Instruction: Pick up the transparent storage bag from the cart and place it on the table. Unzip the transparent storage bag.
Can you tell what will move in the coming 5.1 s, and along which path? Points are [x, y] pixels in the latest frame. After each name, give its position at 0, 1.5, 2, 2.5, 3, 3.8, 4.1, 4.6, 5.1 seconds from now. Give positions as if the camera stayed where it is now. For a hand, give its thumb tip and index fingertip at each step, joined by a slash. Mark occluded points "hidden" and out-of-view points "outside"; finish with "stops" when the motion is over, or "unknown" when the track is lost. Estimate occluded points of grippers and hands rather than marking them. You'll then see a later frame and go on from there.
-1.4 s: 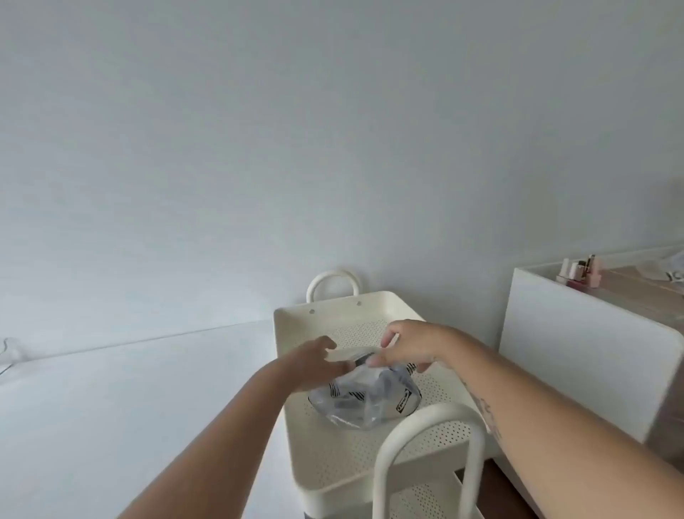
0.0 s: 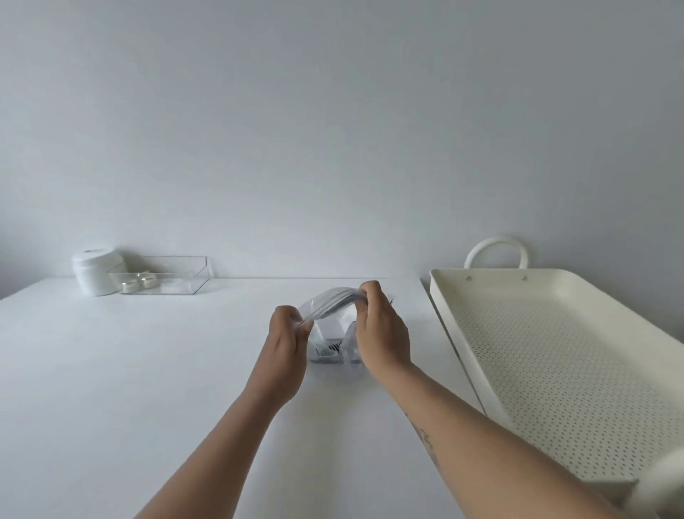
transparent zip bag with black stripes: [336, 329] [339, 339] [336, 342] [326, 338] [335, 336] [328, 340] [315, 302] [326, 315] [314, 315]
left hand: [308, 320]/[303, 329] [311, 341]/[297, 339] [296, 328]/[295, 328] [284, 323]/[289, 323] [293, 325]/[297, 314] [291, 314]/[293, 326] [270, 301]/[273, 304] [279, 335]/[273, 338] [271, 313]/[262, 315]
right hand: [360, 296]/[362, 299] [372, 319]/[379, 319] [375, 322]/[375, 324] [370, 302]/[353, 310] [371, 316]/[368, 312] [361, 308]/[372, 330] [363, 308]/[351, 298] [372, 326]/[380, 329] [356, 314]/[362, 306]

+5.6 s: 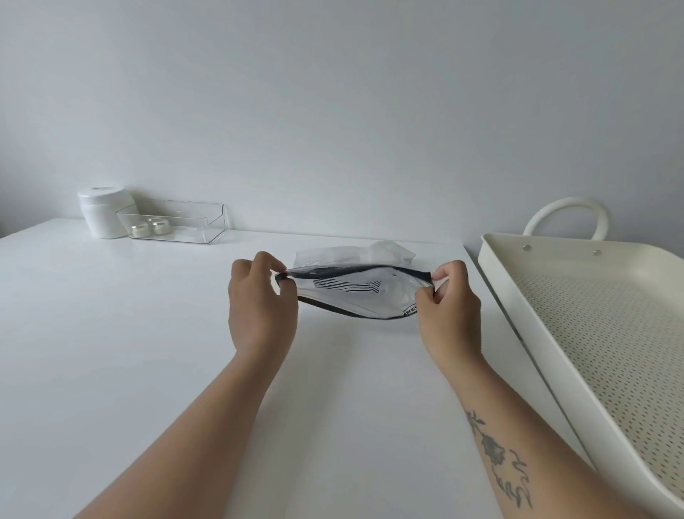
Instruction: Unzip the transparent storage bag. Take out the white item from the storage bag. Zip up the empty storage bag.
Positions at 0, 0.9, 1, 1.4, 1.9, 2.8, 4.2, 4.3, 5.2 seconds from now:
transparent zip bag with black stripes: [355, 279] [357, 282] [358, 278] [353, 284] [340, 279] [355, 282] [336, 277] stops
left hand: [280, 276]/[283, 270] [294, 273]/[296, 265] [285, 275]/[296, 263] [364, 314]/[347, 260] [336, 282]/[351, 271] [396, 306]/[389, 294] [364, 304]/[365, 308] [364, 304]/[365, 308] [359, 305]/[359, 307]
right hand: [431, 292]/[432, 283] [409, 295]/[421, 301] [431, 286]/[440, 292] [388, 300]/[397, 291] [365, 319]/[380, 265] [410, 291]/[404, 278] [369, 298]/[370, 303] stops

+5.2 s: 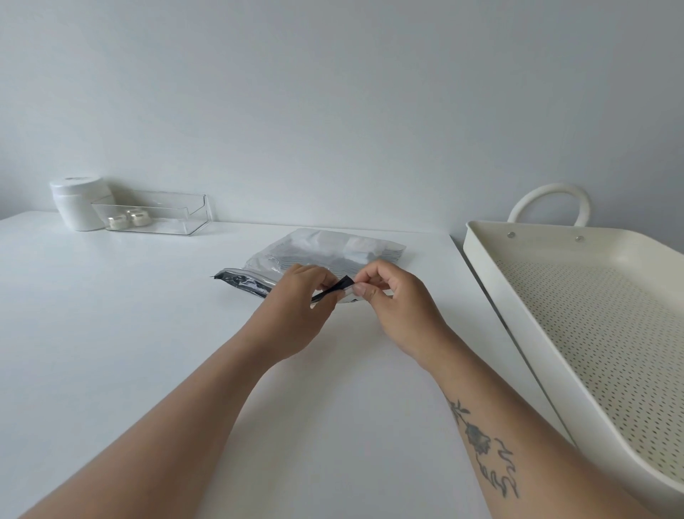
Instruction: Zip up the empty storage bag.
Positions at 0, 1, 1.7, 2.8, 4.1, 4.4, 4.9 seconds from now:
transparent zip bag with black stripes: [318, 260] [324, 256] [323, 256] [329, 265] [339, 265] stops
left hand: [341, 291]/[341, 293] [335, 279]/[335, 282] [350, 291]/[343, 294] [326, 283]/[324, 290] [334, 290]/[332, 293] [329, 286]/[328, 286] [315, 288]/[312, 292]
right hand: [355, 283]/[355, 287] [359, 274]/[365, 281] [351, 289]/[355, 291] [384, 285]/[379, 289] [364, 284]/[362, 290] [375, 281]/[377, 291] [357, 292]/[357, 282]

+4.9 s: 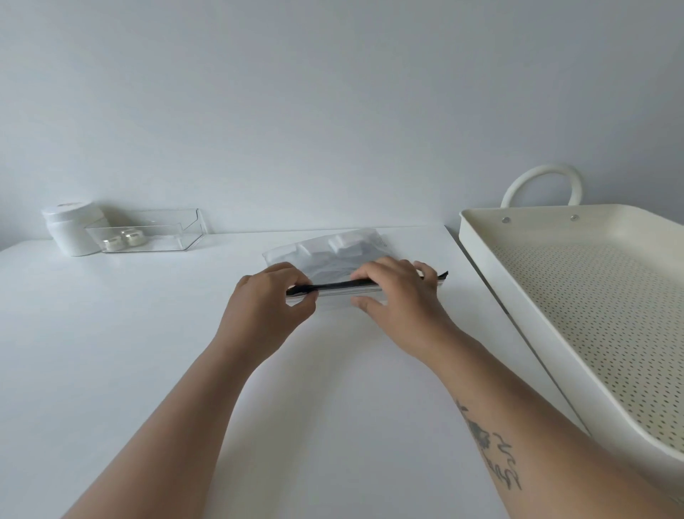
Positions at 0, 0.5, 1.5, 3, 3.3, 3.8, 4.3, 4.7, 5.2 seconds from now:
transparent zip bag with black stripes: [338, 265] [341, 266] [343, 265] [338, 266] [333, 265] [321, 266] [308, 266] [280, 267] [293, 269]
left hand: [312, 292]/[310, 296] [319, 295]/[318, 294] [325, 299]/[322, 300] [316, 289]/[318, 296] [299, 283]/[300, 283] [322, 288]/[322, 294] [315, 287]/[315, 297] [276, 278]/[278, 286] [327, 294]/[324, 297]
right hand: [354, 293]/[354, 282] [369, 280]/[366, 286] [359, 290]/[354, 297] [354, 293]/[350, 297] [372, 289]/[378, 294] [353, 294]/[356, 296] [354, 297]/[357, 296] [394, 269]/[397, 270] [360, 285]/[358, 287]

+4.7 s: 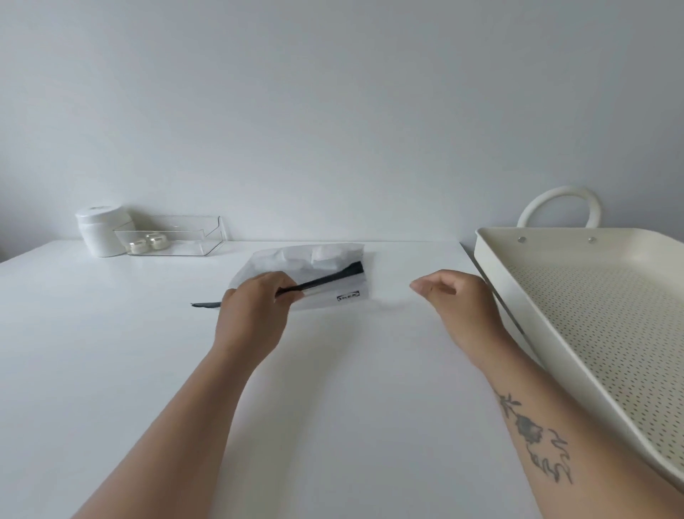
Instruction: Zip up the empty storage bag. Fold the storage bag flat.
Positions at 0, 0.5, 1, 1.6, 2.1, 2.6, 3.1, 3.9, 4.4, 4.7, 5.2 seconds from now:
transparent zip bag with black stripes: [299, 277] [313, 279] [322, 282] [354, 278] [351, 284] [350, 291] [359, 304] [362, 317] [366, 362] [369, 359] [379, 356]
left hand: [295, 287]/[296, 295] [344, 305]/[341, 308] [345, 308]/[345, 312] [340, 309]/[346, 310] [323, 321]/[333, 301] [348, 325]/[359, 323] [336, 322]/[338, 301] [349, 318]/[330, 308] [324, 309]/[314, 294] [323, 318]/[312, 295] [340, 318]/[328, 290]
right hand: [411, 284]/[414, 285] [377, 298]/[375, 300] [363, 312]/[360, 294] [399, 305]/[384, 313] [406, 316]/[382, 316] [391, 276]/[372, 263] [387, 333]/[366, 308] [362, 323]/[369, 311] [351, 291]/[343, 275] [333, 312]/[325, 297] [353, 307]/[357, 283]

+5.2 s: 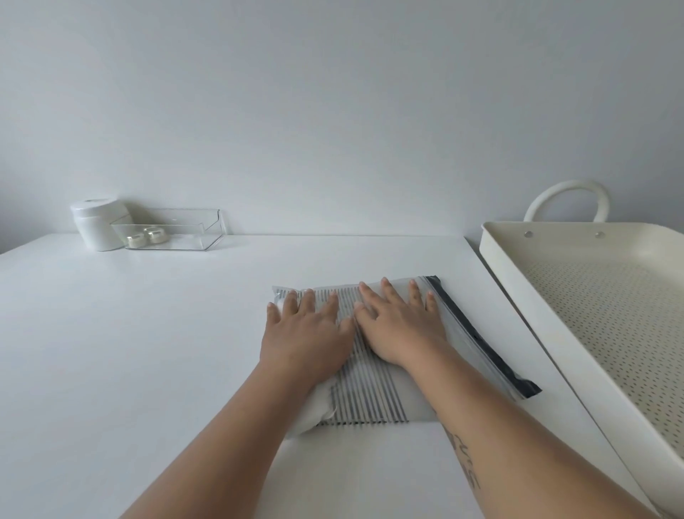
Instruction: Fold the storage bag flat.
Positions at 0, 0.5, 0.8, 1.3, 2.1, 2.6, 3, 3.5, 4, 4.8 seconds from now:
transparent zip bag with black stripes: [385, 353] [386, 351] [388, 351] [380, 353] [386, 349] [400, 352] [395, 350] [394, 350] [402, 350] [394, 348]
left hand: [346, 315]/[333, 286] [358, 321]/[342, 290] [360, 324]/[344, 296] [317, 313]/[313, 295] [338, 321]/[330, 303] [336, 292]/[338, 285] [342, 334]/[336, 301] [352, 340]/[341, 301] [350, 336]/[340, 302] [343, 309]/[334, 289]
right hand: [358, 303]/[362, 279] [386, 300]/[386, 278] [396, 300]/[399, 278] [326, 303]/[314, 286] [401, 298]/[400, 276] [350, 321]/[344, 287] [362, 335]/[361, 308] [407, 343]/[420, 309] [366, 346]/[359, 318] [378, 304]/[362, 271]

